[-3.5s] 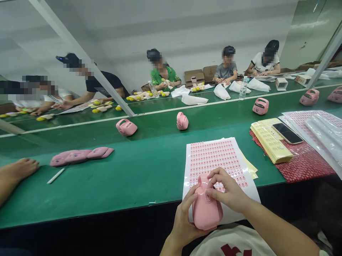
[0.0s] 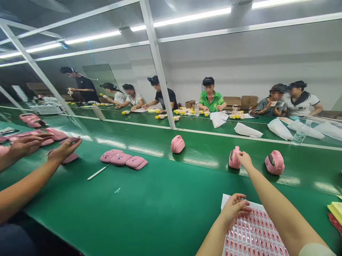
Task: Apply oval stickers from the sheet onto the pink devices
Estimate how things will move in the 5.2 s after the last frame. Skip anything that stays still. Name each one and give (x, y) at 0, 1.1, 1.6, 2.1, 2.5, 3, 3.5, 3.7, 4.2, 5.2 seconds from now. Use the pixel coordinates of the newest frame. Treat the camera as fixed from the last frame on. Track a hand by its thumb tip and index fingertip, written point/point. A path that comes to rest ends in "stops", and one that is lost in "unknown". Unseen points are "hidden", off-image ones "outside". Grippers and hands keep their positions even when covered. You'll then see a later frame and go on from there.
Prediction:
pink device with handle: (235, 159) outside outside outside outside outside outside outside outside outside
left hand: (245, 201)/(245, 198) (256, 236)/(272, 232) (229, 240)/(235, 228) (245, 250)/(246, 234) outside/(267, 235) outside/(265, 233) outside/(265, 234) outside/(267, 234) (229, 248)/(229, 230) outside/(210, 233)
right hand: (236, 152)/(237, 155) outside outside outside outside outside outside outside outside outside

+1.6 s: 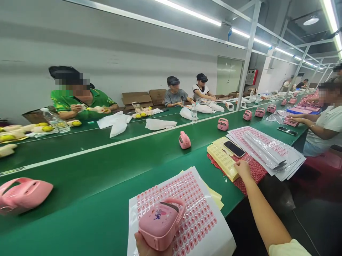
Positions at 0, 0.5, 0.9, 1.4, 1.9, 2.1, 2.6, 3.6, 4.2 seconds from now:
pink device with handle: (160, 223) (163, 221) (175, 210) (175, 210) (174, 209) (175, 208) (148, 232) outside (147, 241)
left hand: (136, 234)/(147, 217) (147, 225)/(153, 212) (166, 203)/(162, 198) (168, 203)/(160, 198) (168, 202)/(159, 199) (167, 202)/(162, 197) (124, 242)/(134, 226) outside/(104, 253) outside/(145, 226)
right hand: (233, 162)/(234, 165) (228, 161)/(230, 166) (185, 202)/(189, 203) (183, 204)/(186, 206) (184, 203)/(185, 206) (182, 218)/(180, 223) (233, 164)/(234, 166) outside (158, 232)/(163, 239)

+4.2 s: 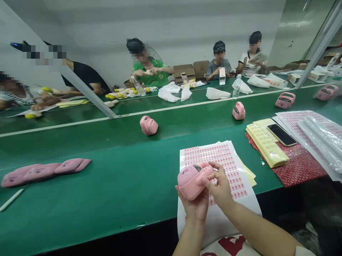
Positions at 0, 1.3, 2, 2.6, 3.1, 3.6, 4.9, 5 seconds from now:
pink device with handle: (193, 181) (186, 186) (168, 196) (203, 205) (203, 207) (203, 206) (209, 157) (215, 142)
left hand: (177, 184)/(190, 171) (167, 191)/(180, 175) (169, 211)/(144, 191) (205, 224)/(193, 193) stops
right hand: (201, 179)/(204, 185) (202, 174)/(202, 164) (198, 193)/(199, 198) (202, 197)/(203, 200) (206, 202)/(202, 200) (203, 211)/(199, 196) (218, 146)/(223, 147) (217, 135)/(220, 133)

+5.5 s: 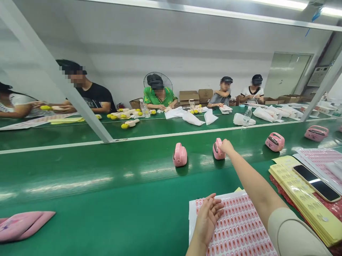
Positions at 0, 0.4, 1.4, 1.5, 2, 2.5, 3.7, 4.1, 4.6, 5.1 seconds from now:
pink device with handle: (219, 149) (229, 148) stops
pink device with handle: (180, 155) (180, 155) (220, 214) hidden hidden hidden outside outside outside outside
left hand: (211, 197)/(213, 195) (212, 198)/(214, 197) (202, 217)/(208, 197) unknown
right hand: (218, 143)/(219, 141) (176, 155)/(180, 148) (274, 209)/(269, 195) (302, 208)/(295, 198) (312, 209)/(313, 213) (313, 208)/(317, 212) outside outside (320, 189)/(315, 189) (301, 247)/(294, 232)

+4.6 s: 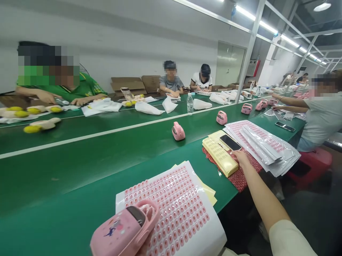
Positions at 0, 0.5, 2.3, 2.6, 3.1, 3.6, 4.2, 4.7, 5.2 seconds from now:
pink device with handle: (139, 230) (115, 250) hidden (157, 250) (160, 236) (166, 230) (165, 230) (169, 230) (153, 239)
right hand: (231, 147)/(230, 148) (214, 186)/(211, 179) (195, 243)/(186, 229) (210, 230)/(204, 217) (201, 209)/(204, 213) (178, 222)/(182, 231) (176, 230)/(173, 216) (176, 227)/(175, 224) (204, 232)/(198, 216)

